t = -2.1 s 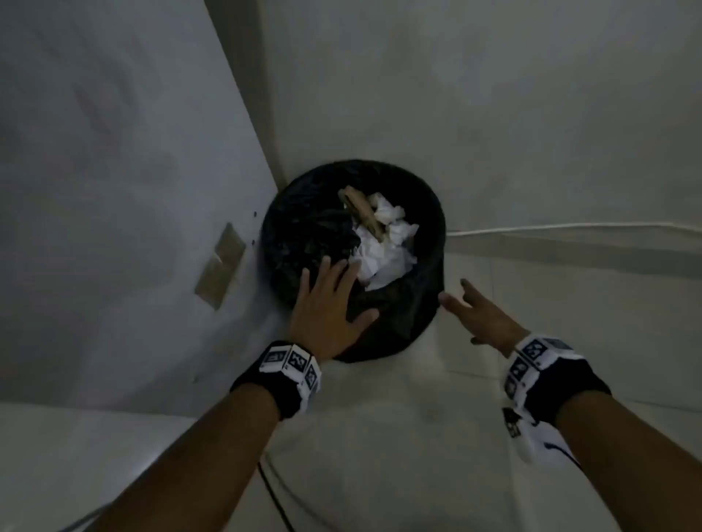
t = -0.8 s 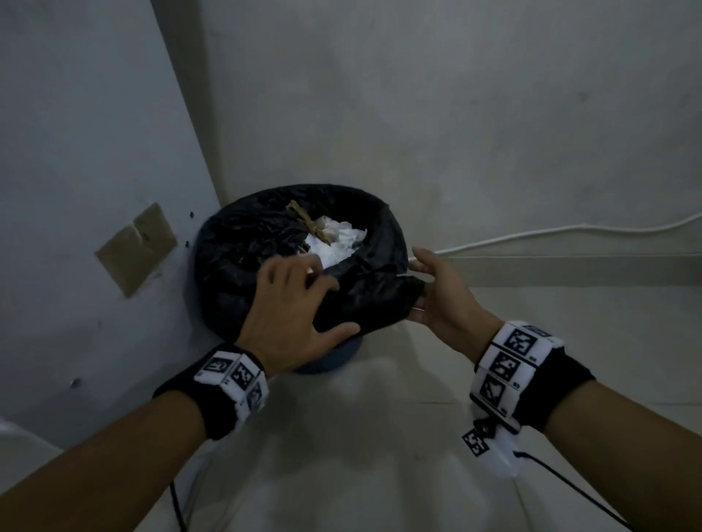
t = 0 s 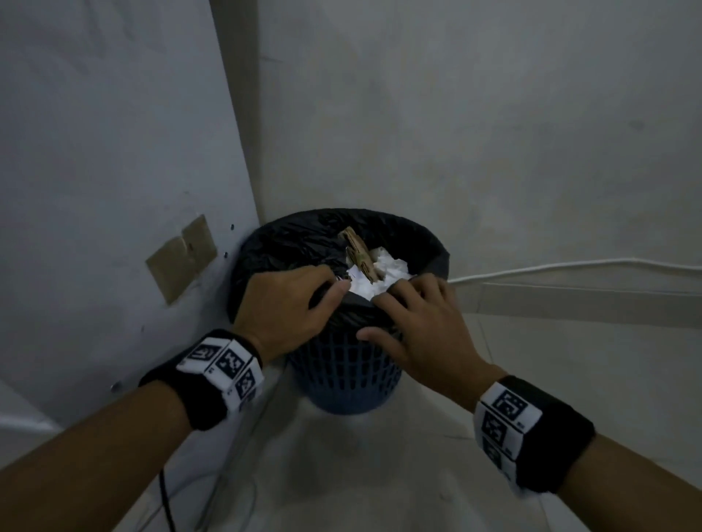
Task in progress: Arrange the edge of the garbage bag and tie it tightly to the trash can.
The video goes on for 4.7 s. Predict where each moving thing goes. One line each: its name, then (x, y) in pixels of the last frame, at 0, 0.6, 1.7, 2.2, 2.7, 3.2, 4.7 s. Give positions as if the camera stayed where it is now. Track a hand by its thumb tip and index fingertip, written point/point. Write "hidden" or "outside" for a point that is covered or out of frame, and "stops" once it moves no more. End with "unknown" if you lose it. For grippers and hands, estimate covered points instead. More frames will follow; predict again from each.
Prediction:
black garbage bag with red drawstring: (338, 263) (339, 267) (363, 273) (358, 265) (361, 271) (369, 274) (371, 259)
left hand: (344, 280)/(330, 294) (383, 295)/(380, 296) (373, 301)/(347, 326) (398, 286)/(402, 285) (430, 317)/(390, 334) (414, 308)/(375, 338) (398, 305)/(357, 327)
right hand: (360, 326)/(380, 311) (428, 275)/(434, 246) (437, 286)/(437, 284) (432, 288)/(428, 299) (465, 278)/(451, 290) (479, 251)/(478, 243) (498, 213)/(493, 196)

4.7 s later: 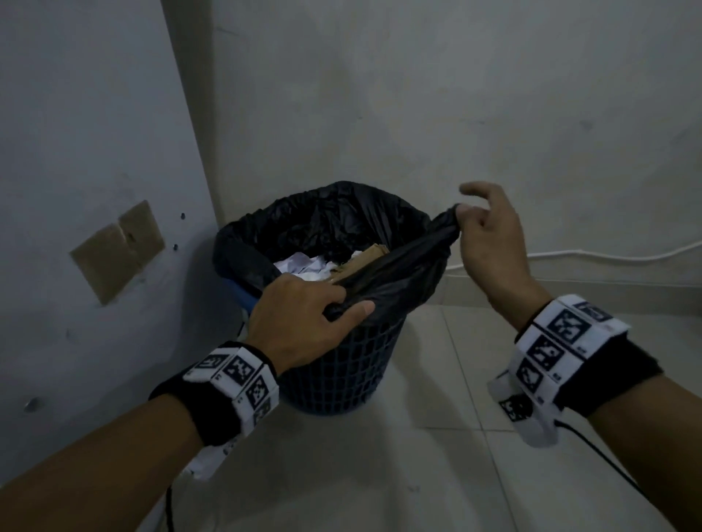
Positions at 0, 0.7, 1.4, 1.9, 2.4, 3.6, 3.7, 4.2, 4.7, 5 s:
black garbage bag with red drawstring: (338, 250) (323, 237) (337, 252) (331, 260) (338, 255) (328, 250) (332, 250) (340, 259) (339, 255) (319, 256)
left hand: (367, 298)/(324, 323) (339, 260)/(344, 248) (383, 312)/(385, 267) (284, 296)/(279, 311) (359, 282)/(359, 262) (228, 262)/(229, 259) (247, 254)/(250, 247) (379, 308)/(376, 284) (318, 288)/(277, 318) (258, 268)/(268, 265)
right hand: (466, 204)/(461, 186) (383, 276)/(376, 282) (454, 248)/(458, 253) (389, 287)/(390, 305) (395, 270)/(391, 275) (354, 287)/(367, 290) (337, 281)/(361, 303) (448, 259)/(450, 250) (447, 230)/(449, 251) (375, 269)/(394, 236)

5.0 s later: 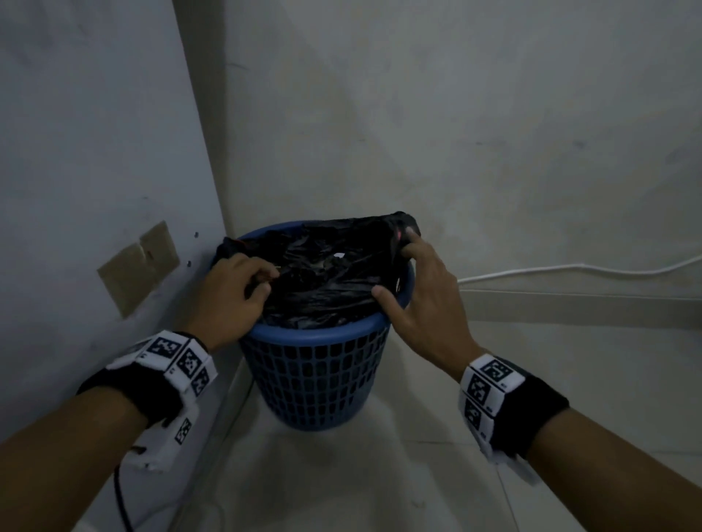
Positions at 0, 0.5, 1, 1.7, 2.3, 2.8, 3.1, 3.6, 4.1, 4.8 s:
black garbage bag with red drawstring: (324, 272) (313, 268) (303, 258) (313, 265) (316, 269) (306, 266) (303, 267) (306, 268) (314, 270) (304, 273)
left hand: (266, 284)/(275, 281) (367, 293)/(363, 295) (371, 293)/(376, 263) (427, 277)/(431, 207) (397, 269)/(432, 225) (415, 248)/(396, 259) (404, 242)/(413, 257) (405, 253)/(409, 265) (463, 280)/(446, 241) (429, 295)/(407, 307)
right hand: (376, 284)/(394, 253) (376, 288)/(384, 296) (370, 272)/(374, 287) (423, 259)/(427, 268) (431, 278)/(447, 268) (424, 266)/(424, 277) (414, 261)/(418, 279) (417, 255)/(411, 272) (451, 237)/(442, 252) (466, 251)/(474, 260)

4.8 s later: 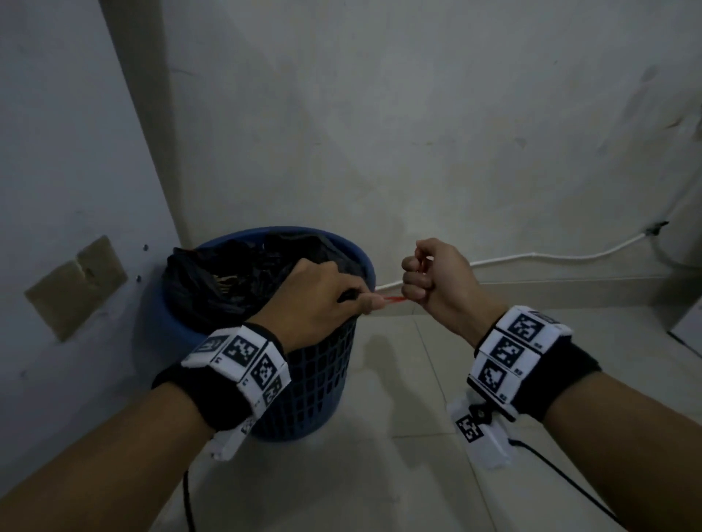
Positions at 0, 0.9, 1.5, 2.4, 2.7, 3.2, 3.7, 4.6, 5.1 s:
black garbage bag with red drawstring: (258, 280) (281, 282) (248, 285) (243, 299) (255, 288) (264, 287) (263, 289) (296, 289) (303, 292)
left hand: (382, 292)/(364, 305) (248, 246)/(252, 248) (214, 275)/(208, 271) (183, 229)/(198, 247) (141, 221)/(158, 239) (213, 237)/(227, 264) (144, 235)/(165, 246) (295, 222)/(309, 230) (318, 245)/(325, 239)
right hand: (418, 247)/(425, 255) (421, 258)/(423, 255) (229, 298)/(224, 254) (206, 279)/(239, 216) (162, 262)/(167, 282) (210, 264)/(215, 285) (251, 293)/(261, 292) (338, 302)/(339, 282) (366, 279)/(352, 274)

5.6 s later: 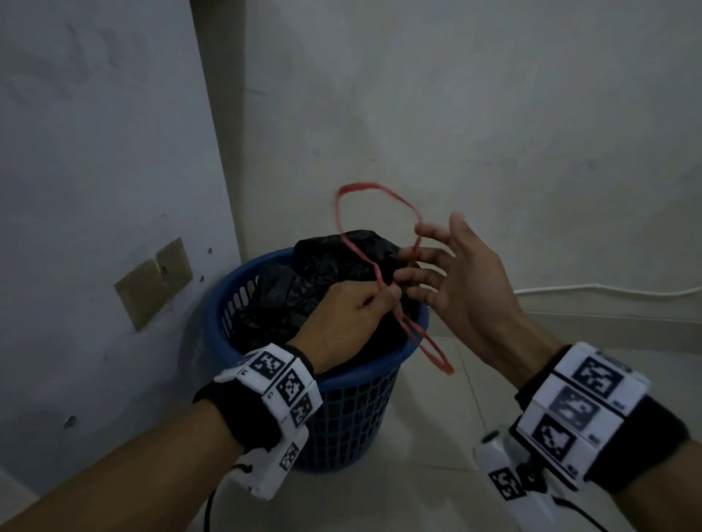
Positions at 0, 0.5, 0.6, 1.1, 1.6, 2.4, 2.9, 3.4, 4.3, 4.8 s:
black garbage bag with red drawstring: (324, 285) (324, 303) (325, 305) (328, 301) (345, 304) (334, 299) (321, 300) (335, 304) (333, 307) (330, 310)
left hand: (397, 286)/(390, 321) (356, 252)/(378, 269) (354, 254)/(377, 268) (366, 278)/(358, 286) (366, 290)/(369, 268) (262, 208)/(272, 225) (221, 245)/(214, 254) (320, 239)/(336, 226) (315, 221)/(352, 245) (345, 236)/(362, 222)
right hand: (452, 214)/(411, 229) (362, 285)/(356, 277) (360, 288)/(349, 290) (389, 274)/(381, 289) (370, 277)/(375, 304) (392, 243)/(394, 285) (418, 259)/(433, 287) (391, 230)/(381, 256) (352, 249)/(353, 271) (332, 276)/(330, 280)

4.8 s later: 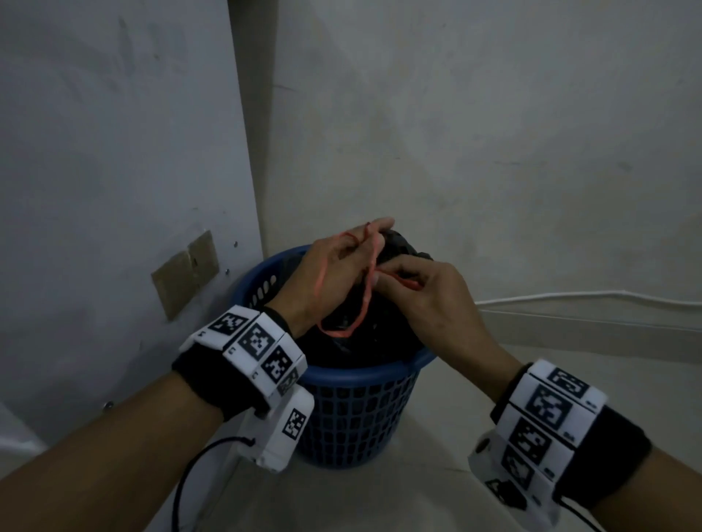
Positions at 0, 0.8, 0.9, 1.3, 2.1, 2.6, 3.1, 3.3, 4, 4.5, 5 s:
black garbage bag with red drawstring: (362, 307) (373, 304) (372, 304) (376, 305) (367, 300) (363, 293) (350, 300) (347, 312) (344, 318) (354, 325) (344, 330)
left hand: (380, 233)/(396, 220) (373, 269)/(393, 275) (374, 266)/(390, 264) (376, 269)/(379, 254) (317, 270)/(303, 295) (401, 328)/(394, 272) (347, 253)/(363, 289) (336, 239)/(351, 266) (337, 261)/(348, 297) (363, 286)/(356, 299) (338, 266)/(338, 283)
right hand: (365, 274)/(362, 277) (412, 254)/(410, 280) (408, 258)/(406, 284) (397, 262)/(403, 291) (449, 265)/(457, 268) (426, 236)/(426, 224) (335, 310)/(346, 273) (347, 278)/(353, 301) (319, 326)/(342, 263) (378, 270)/(390, 247) (328, 335)/(344, 307)

